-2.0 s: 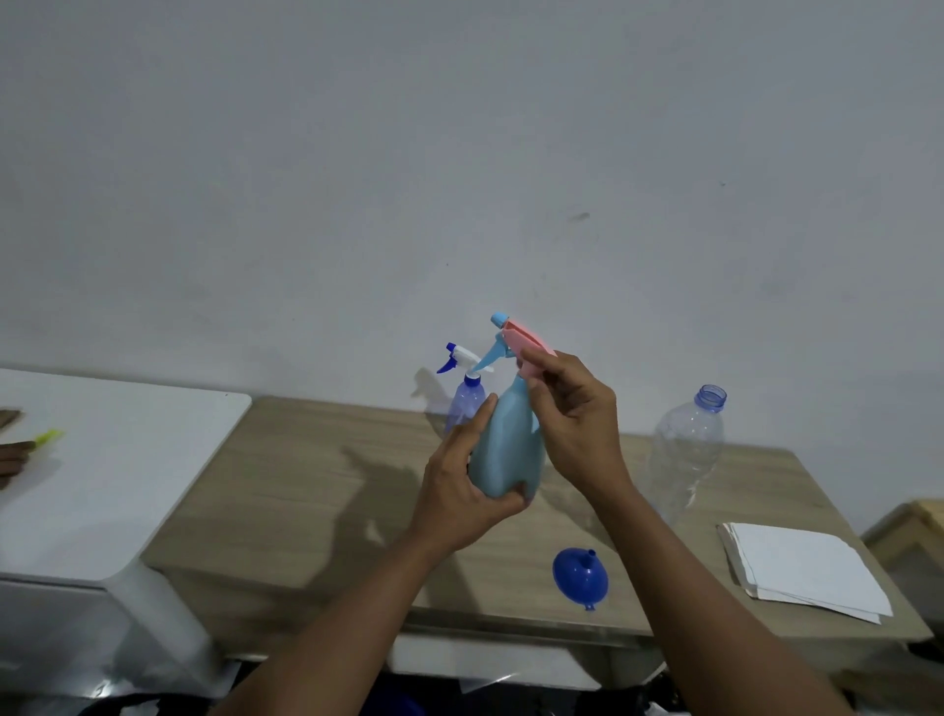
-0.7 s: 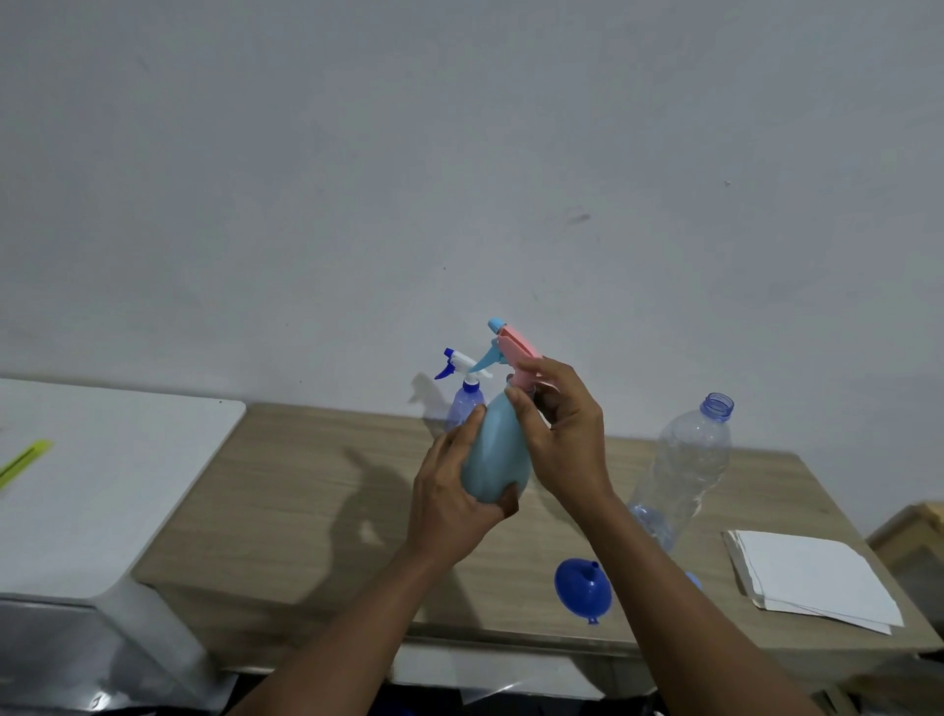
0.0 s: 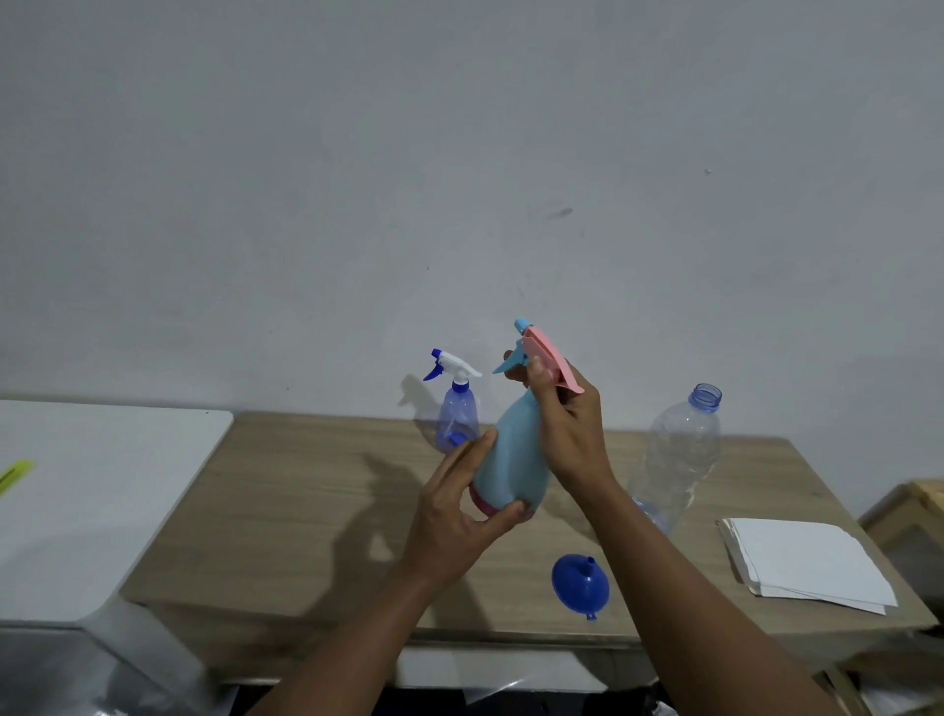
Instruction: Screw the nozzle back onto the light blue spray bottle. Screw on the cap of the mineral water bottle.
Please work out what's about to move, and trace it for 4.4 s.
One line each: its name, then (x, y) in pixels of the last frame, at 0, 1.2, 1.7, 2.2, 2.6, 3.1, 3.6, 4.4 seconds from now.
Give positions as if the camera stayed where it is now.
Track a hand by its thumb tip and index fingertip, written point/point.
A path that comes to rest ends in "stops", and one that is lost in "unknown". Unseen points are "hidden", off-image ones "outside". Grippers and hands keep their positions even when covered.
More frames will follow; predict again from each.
light blue spray bottle: (513, 458) (640, 677) (546, 476) (506, 421) stops
pink spray nozzle with blue trigger: (543, 354) (607, 541) (551, 405) (504, 374) stops
blue bottle cap: (683, 568) (683, 568) (683, 568) (683, 568) (683, 568) (683, 568) (683, 577) (722, 388)
left hand: (526, 500)/(487, 425) (430, 583)/(366, 541) (465, 582)/(390, 522) (463, 583)/(392, 519) (462, 582)/(388, 518) (464, 590)/(403, 529) (519, 562)/(493, 534) (710, 443)/(669, 399)
right hand: (532, 354)/(517, 347) (591, 527)/(595, 561) (550, 405)/(557, 420) (513, 384)/(511, 381) (514, 386)/(526, 364) (624, 570)/(619, 554) (688, 588)/(673, 578) (723, 389)/(697, 368)

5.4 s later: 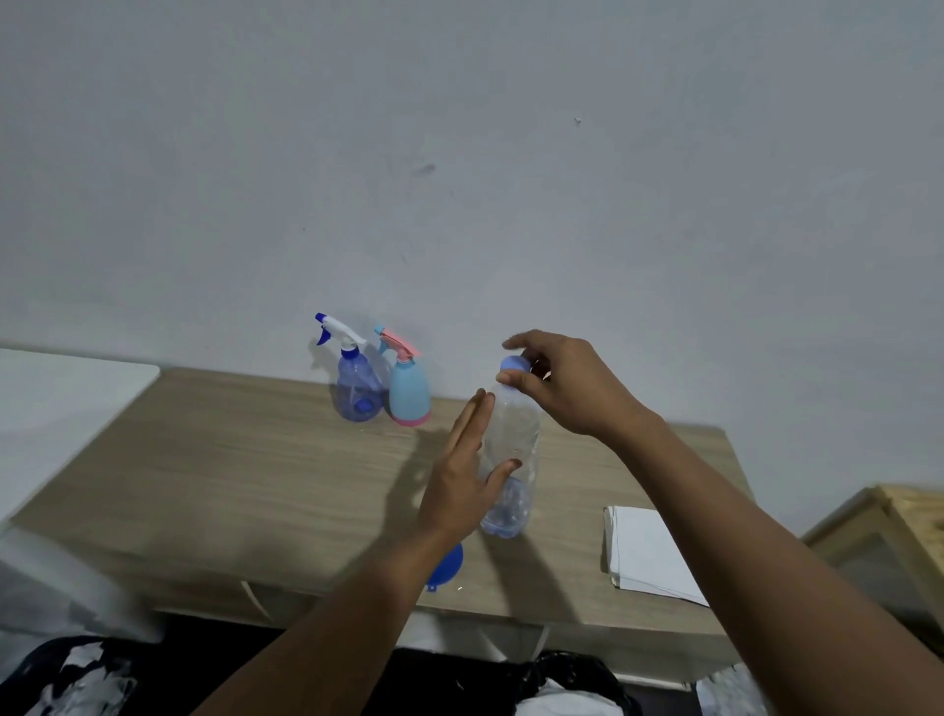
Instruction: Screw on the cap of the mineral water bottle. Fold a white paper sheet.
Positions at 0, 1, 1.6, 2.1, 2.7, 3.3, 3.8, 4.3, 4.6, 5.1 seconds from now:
clear mineral water bottle: (510, 453) (512, 452) (512, 458) (517, 461) (520, 445) (519, 402) (511, 355) (504, 351) stops
blue bottle cap: (515, 366) (519, 365) (518, 372) (525, 370) (528, 372) (528, 327) (516, 289) (510, 282) stops
blue plastic funnel: (445, 564) (445, 564) (445, 564) (445, 564) (437, 550) (443, 459) (460, 425) (453, 419) stops
white paper sheet: (652, 554) (652, 554) (652, 554) (652, 554) (652, 554) (652, 554) (652, 554) (652, 554) (652, 554) (672, 550)
left hand: (518, 455)/(483, 384) (515, 458)/(484, 391) (515, 465)/(485, 399) (515, 464)/(487, 399) (459, 563)/(429, 513) (445, 465)/(430, 437) (459, 420)/(448, 405) (459, 425)/(437, 395) (536, 486)/(528, 466) (624, 512)/(616, 500)
right hand: (502, 371)/(504, 353) (507, 375)/(509, 358) (494, 380)/(514, 367) (508, 377)/(515, 362) (490, 504)/(526, 447) (487, 466)/(518, 433) (486, 414)/(509, 380) (496, 417)/(540, 383) (625, 486)/(638, 465) (695, 551)/(712, 520)

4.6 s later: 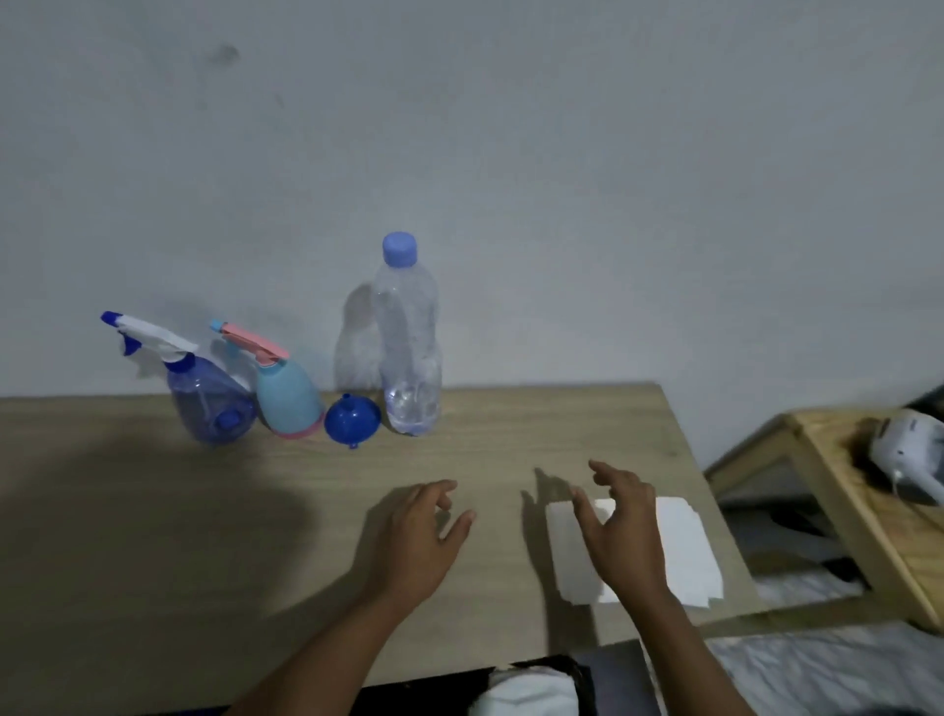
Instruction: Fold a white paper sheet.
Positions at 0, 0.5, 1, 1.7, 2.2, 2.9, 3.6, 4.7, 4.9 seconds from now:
white paper sheet: (649, 549) (634, 552) (642, 554) (654, 517) (396, 565) (87, 524) (116, 517) (367, 494) (393, 496)
left hand: (469, 515)/(456, 488) (574, 517)/(562, 499) (585, 528)/(581, 526) (571, 490)/(576, 474) (334, 561)/(337, 522) (49, 546)/(43, 505) (129, 535)/(118, 488) (365, 510)/(349, 465) (390, 512)/(373, 466)
right hand: (574, 494)/(587, 464) (650, 544)/(665, 505) (648, 546)/(670, 501) (695, 497)/(722, 496) (476, 551)/(473, 512) (205, 505)/(218, 460) (154, 516)/(179, 466) (385, 498)/(396, 452) (411, 499)/(420, 454)

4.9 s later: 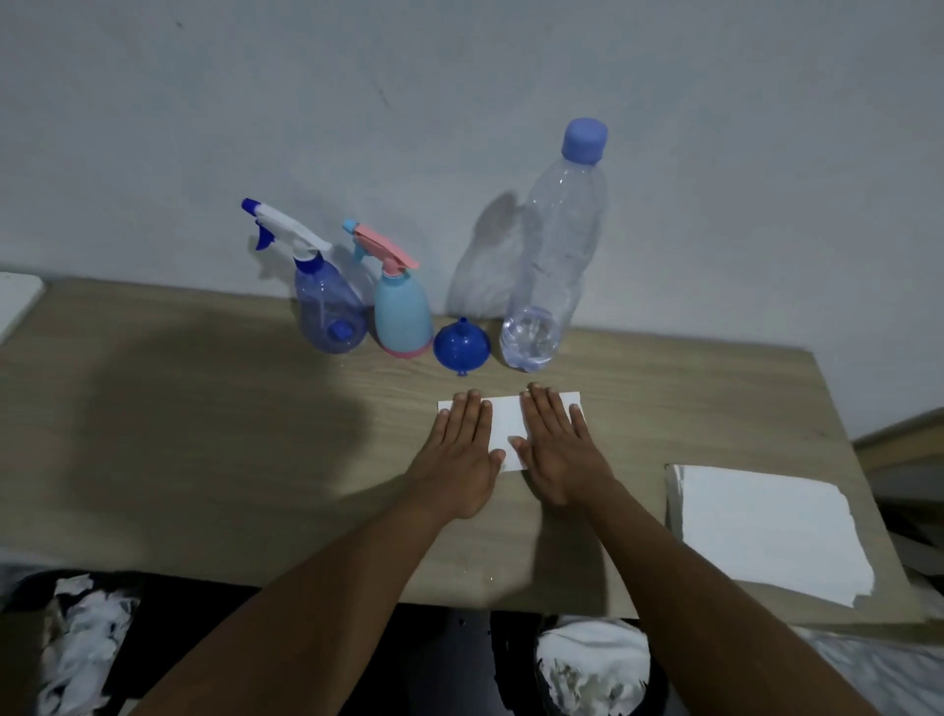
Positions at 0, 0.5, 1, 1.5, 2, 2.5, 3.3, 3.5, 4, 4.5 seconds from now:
white paper sheet: (507, 431) (550, 540) (532, 582) (411, 572) (273, 502) (274, 436) (271, 469) (313, 468) (563, 633) (656, 708)
left hand: (496, 447)/(481, 398) (533, 555)/(526, 492) (511, 595)/(505, 527) (383, 593)/(383, 521) (247, 517)/(241, 457) (249, 447)/(249, 399) (197, 470)/(199, 464) (232, 470)/(242, 465) (478, 633)/(480, 627) outside/(607, 697)
right hand: (519, 437)/(530, 393) (559, 550)/(580, 497) (553, 599)/(569, 537) (430, 587)/(451, 522) (290, 517)/(313, 458) (291, 441)/(309, 392) (333, 464)/(328, 452) (396, 461)/(378, 460) (651, 665)/(660, 684) outside

